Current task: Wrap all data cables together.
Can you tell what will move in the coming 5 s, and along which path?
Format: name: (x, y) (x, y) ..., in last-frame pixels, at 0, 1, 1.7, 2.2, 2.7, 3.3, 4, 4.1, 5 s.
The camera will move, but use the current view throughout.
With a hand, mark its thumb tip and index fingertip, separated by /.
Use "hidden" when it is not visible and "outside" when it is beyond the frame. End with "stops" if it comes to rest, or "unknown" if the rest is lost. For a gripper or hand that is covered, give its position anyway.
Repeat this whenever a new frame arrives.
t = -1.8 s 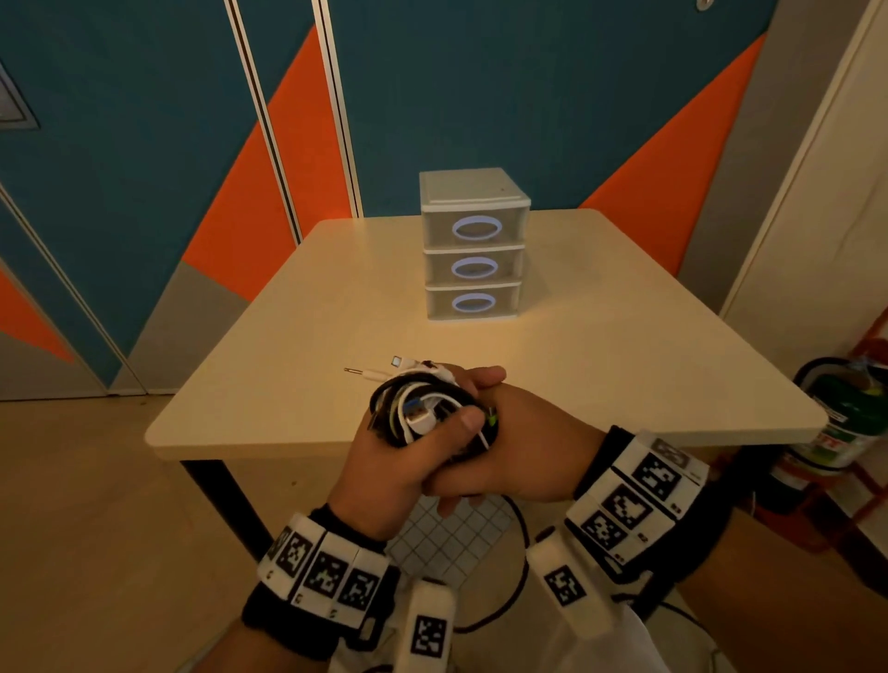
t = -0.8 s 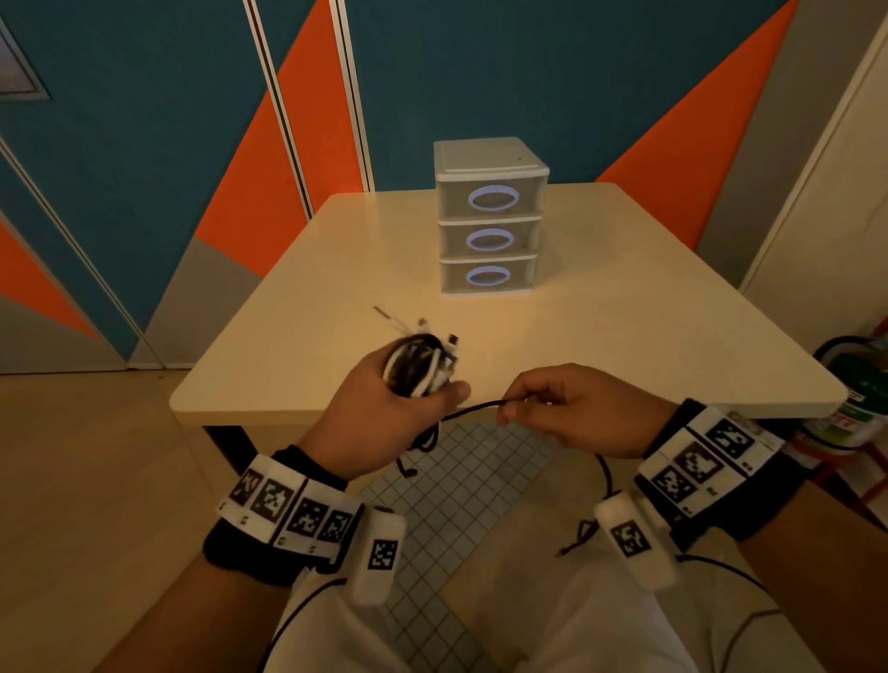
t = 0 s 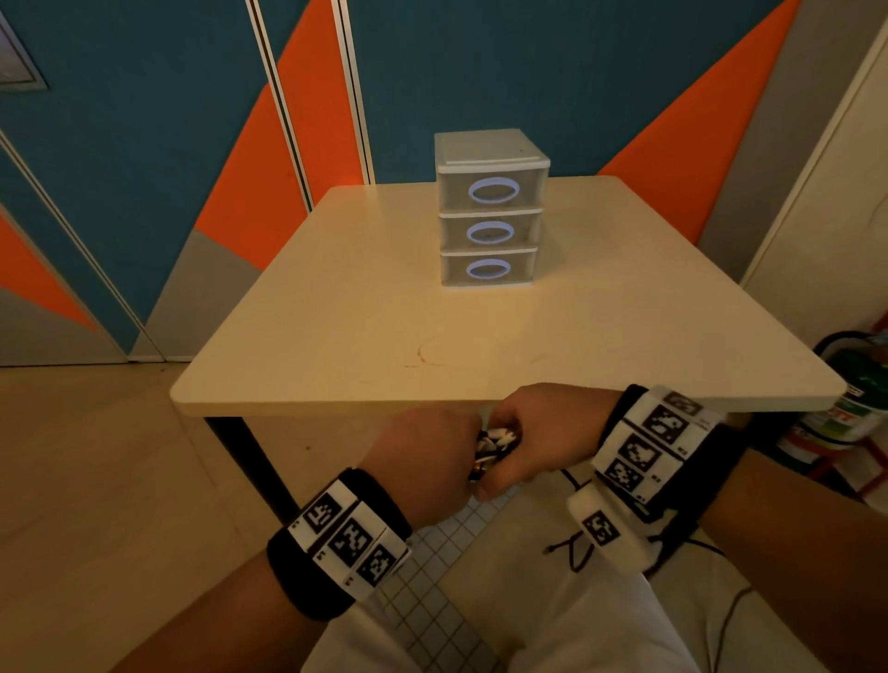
bundle of black and white data cables: (494, 447) (476, 472) (487, 388) (444, 397) (372, 343) (437, 389) (466, 451) (463, 476) (472, 470)
left hand: (480, 461)/(475, 438) (482, 482)/(468, 363) (452, 456)/(403, 336) (497, 411)/(497, 382) (419, 324)/(416, 324) (456, 419)/(447, 416) (473, 478)/(465, 461) (475, 480)/(466, 470) (466, 501)/(467, 462)
right hand: (474, 492)/(488, 470) (473, 492)/(482, 484) (503, 426)/(504, 417) (445, 459)/(423, 434) (453, 453)/(439, 460) (476, 405)/(471, 427) (463, 493)/(473, 460) (468, 498)/(472, 474) (478, 501)/(475, 492)

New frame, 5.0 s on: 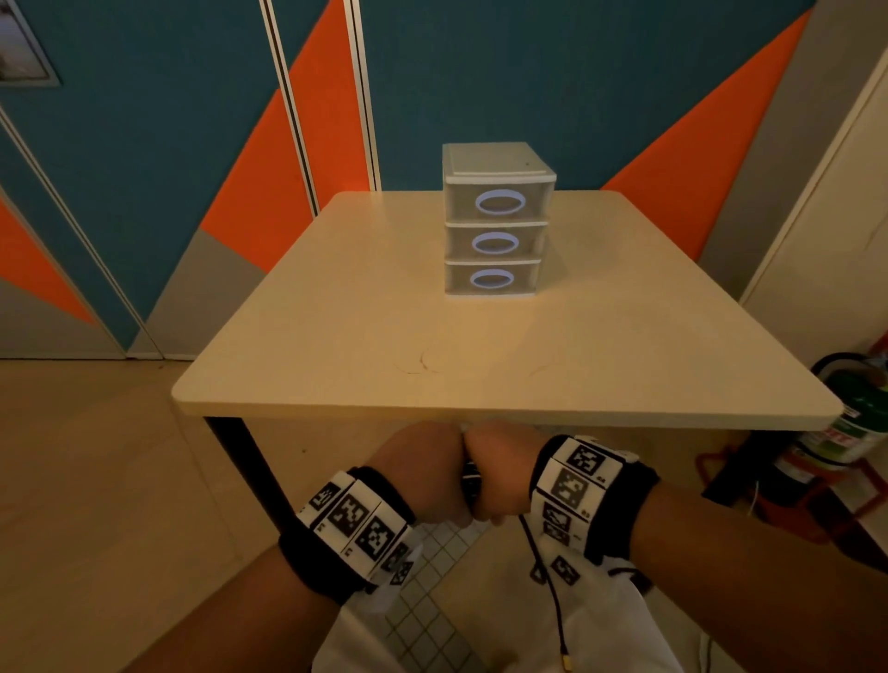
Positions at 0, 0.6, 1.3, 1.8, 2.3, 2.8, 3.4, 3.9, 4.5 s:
bundle of black and white data cables: (470, 479) (472, 455) (467, 461) (470, 385) (427, 369) (419, 385) (439, 448) (413, 408) (406, 497)
left hand: (464, 509)/(466, 470) (474, 494)/(468, 465) (479, 498)/(479, 413) (480, 429)/(467, 361) (463, 351)/(451, 328) (453, 404)/(446, 386) (459, 476)/(463, 458) (438, 417)/(449, 395) (463, 469)/(462, 469)
right hand: (476, 509)/(473, 501) (486, 472)/(486, 470) (483, 486)/(488, 473) (464, 451)/(470, 440) (421, 443)/(432, 448) (493, 432)/(499, 454) (481, 416)/(484, 415) (509, 366)/(493, 346) (446, 462)/(403, 364)

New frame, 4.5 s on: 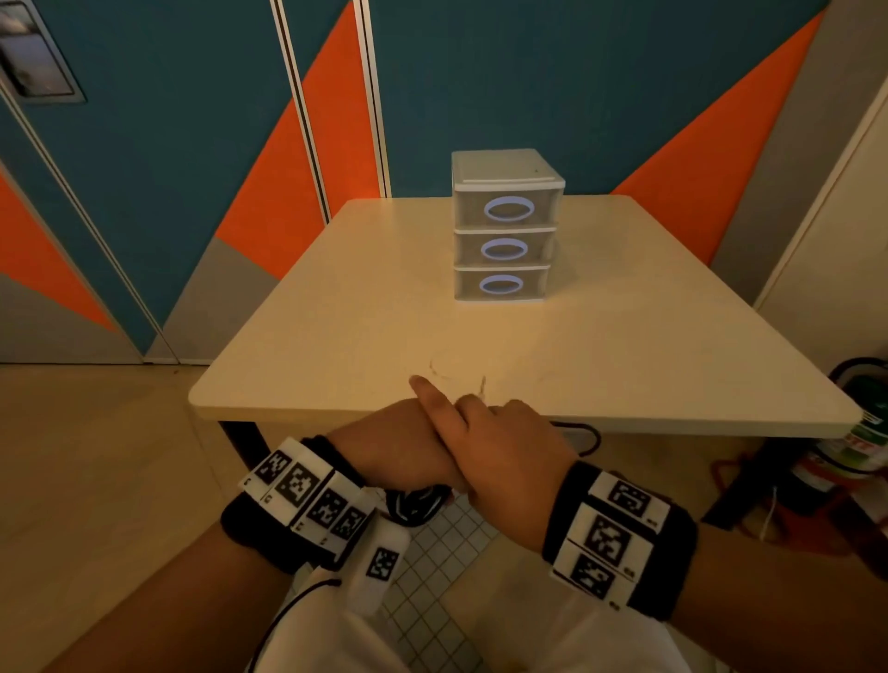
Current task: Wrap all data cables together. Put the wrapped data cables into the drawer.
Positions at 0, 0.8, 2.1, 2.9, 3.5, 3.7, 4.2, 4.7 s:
bundle of black and white data cables: (416, 502) (455, 452) (447, 412) (398, 388) (427, 419) (430, 422) (408, 365) (475, 190)
left hand: (473, 475)/(471, 475) (472, 483)/(475, 457) (472, 392)/(467, 357) (423, 369)/(419, 364) (459, 410)/(463, 383) (475, 413)/(481, 401) (438, 377)/(435, 328) (469, 217)/(479, 167)
right hand: (455, 468)/(413, 371) (469, 456)/(448, 422) (484, 361)/(479, 363) (480, 447)/(462, 407) (467, 371)/(462, 380) (453, 388)/(451, 393) (455, 431)/(458, 437) (505, 357)/(500, 356)

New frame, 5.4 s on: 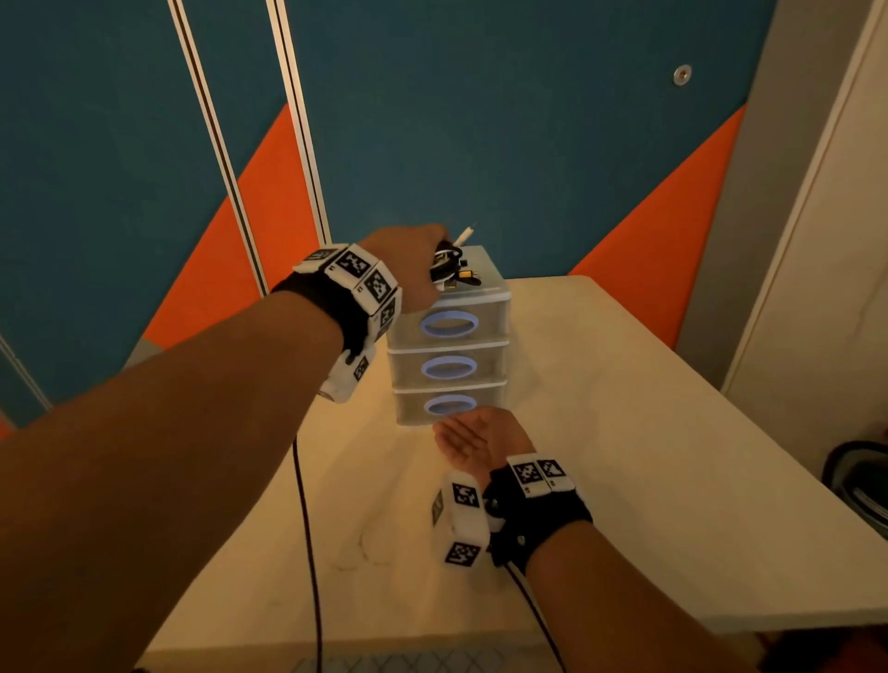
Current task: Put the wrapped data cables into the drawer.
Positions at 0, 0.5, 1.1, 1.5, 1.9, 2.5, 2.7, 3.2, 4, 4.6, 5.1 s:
bundle of black and white data cables: (450, 265) (457, 268) (456, 268) (456, 267) (454, 256) (463, 392) (469, 403) (461, 418) (471, 419) (487, 414) (472, 407)
clear plastic drawer with blue oval handle: (450, 404) (451, 404) (454, 436) (456, 442) (431, 471) stops
left hand: (439, 283)/(444, 251) (448, 283)/(448, 251) (446, 286)/(446, 249) (444, 288)/(445, 249) (438, 278)/(444, 238) (498, 376)/(515, 352) (496, 392)/(515, 361) (482, 406)/(494, 379) (502, 402)/(510, 387) (526, 448)/(520, 372) (511, 355)/(506, 343)
right hand: (458, 418)/(445, 415) (458, 394)/(444, 398) (466, 440)/(456, 439) (474, 452)/(456, 454) (492, 447)/(475, 438) (460, 405)/(434, 378) (536, 327)/(444, 371) (546, 330)/(431, 375) (498, 364)/(433, 382) (500, 348)/(434, 392) (479, 353)/(443, 372)

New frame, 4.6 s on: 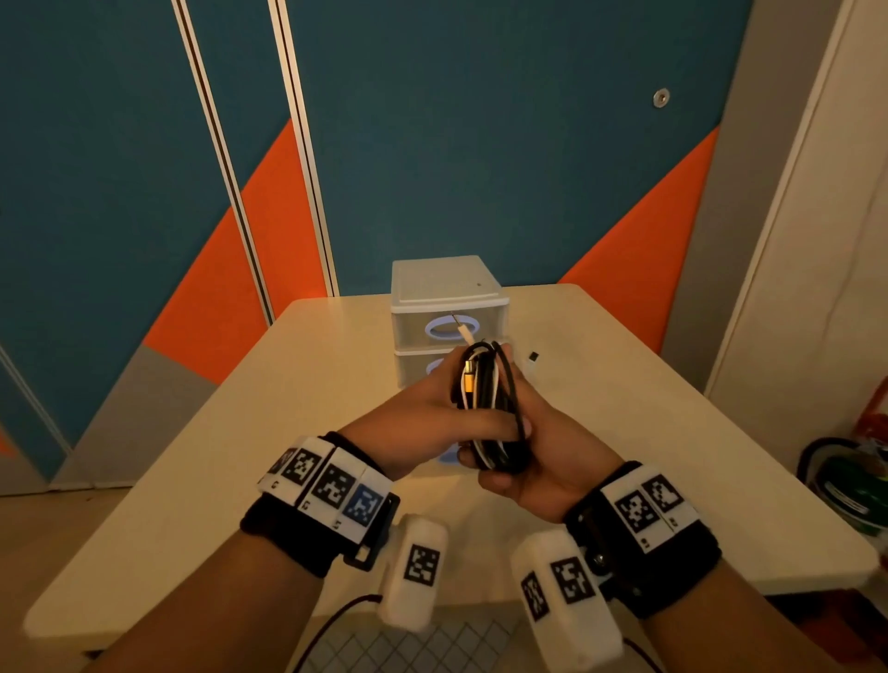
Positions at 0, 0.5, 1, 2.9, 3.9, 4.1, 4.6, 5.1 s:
bundle of black and white data cables: (490, 404) (476, 398) (464, 389) (456, 419) (458, 418) (443, 421) (442, 408) (441, 411)
left hand: (525, 431)/(518, 367) (512, 350)/(506, 341) (473, 329)/(486, 330) (440, 299)/(431, 297) stops
right hand: (501, 345)/(441, 386) (483, 350)/(450, 368) (485, 362)/(442, 385) (455, 398)/(473, 391) (473, 388)/(480, 387) (455, 407)/(459, 399) (439, 426)/(437, 407) (441, 412)/(462, 421)

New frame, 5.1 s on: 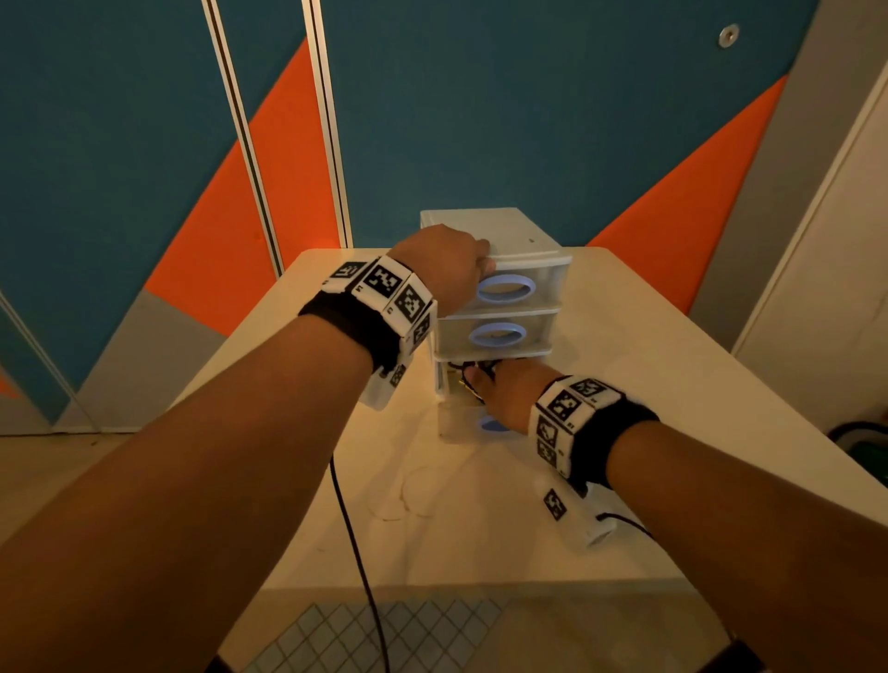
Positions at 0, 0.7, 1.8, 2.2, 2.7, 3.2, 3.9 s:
bundle of black and white data cables: (476, 375) (489, 377) (495, 377) (495, 377) (495, 377) (495, 377) hidden
clear plastic drawer with blue oval handle: (472, 413) (472, 413) (472, 413) (472, 413) (517, 413) (509, 396) (502, 374)
right hand: (478, 375)/(497, 386) (477, 407)/(478, 368) (512, 383)/(531, 392) (516, 393)/(498, 411) (515, 394)/(495, 394) (506, 382)/(493, 383) (502, 369)/(496, 366)

